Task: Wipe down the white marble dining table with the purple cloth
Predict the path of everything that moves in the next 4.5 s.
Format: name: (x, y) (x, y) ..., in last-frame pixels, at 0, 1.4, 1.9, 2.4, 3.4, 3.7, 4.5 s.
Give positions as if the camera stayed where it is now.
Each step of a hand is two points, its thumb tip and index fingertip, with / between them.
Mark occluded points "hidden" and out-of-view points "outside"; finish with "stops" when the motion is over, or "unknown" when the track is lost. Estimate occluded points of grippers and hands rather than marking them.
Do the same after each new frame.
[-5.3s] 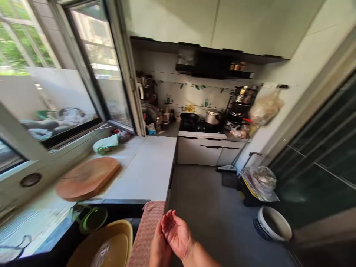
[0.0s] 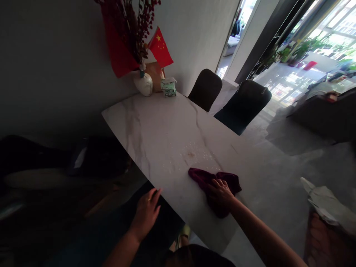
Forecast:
purple cloth: (216, 188) (219, 199) (267, 243) (207, 185) (215, 164) (208, 157) (202, 163)
right hand: (211, 196)/(206, 185) (238, 200)/(234, 188) (331, 238)/(309, 214) (205, 152)/(209, 143) (206, 162)/(208, 155) (197, 154)/(198, 147) (190, 165)/(188, 158)

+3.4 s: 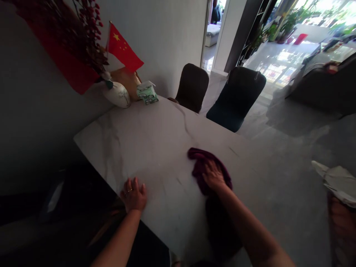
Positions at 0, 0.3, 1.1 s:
purple cloth: (212, 178) (204, 172) (197, 182)
right hand: (203, 176)/(203, 166) (190, 169)/(191, 159) (183, 186)/(179, 176)

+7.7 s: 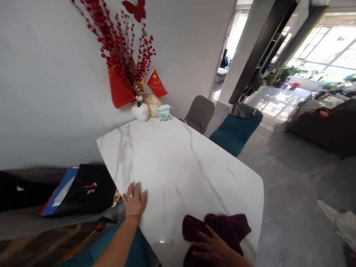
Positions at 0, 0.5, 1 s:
purple cloth: (217, 236) (221, 227) (219, 231)
left hand: (143, 192)/(138, 185) (148, 194)/(150, 182) (150, 197)/(156, 190)
right hand: outside/(193, 253) (207, 231)/(201, 213) (206, 218)/(207, 204)

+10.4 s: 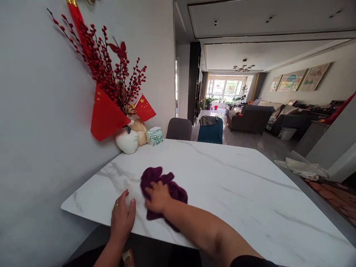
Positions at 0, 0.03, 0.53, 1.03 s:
purple cloth: (163, 194) (158, 196) (204, 229) (290, 233)
left hand: (133, 199)/(129, 190) (132, 200)/(128, 190) (147, 216)/(143, 203) (192, 227)/(188, 204)
right hand: (147, 202)/(148, 189) (142, 209)/(142, 195) (214, 253)/(195, 237) (273, 210)/(263, 191)

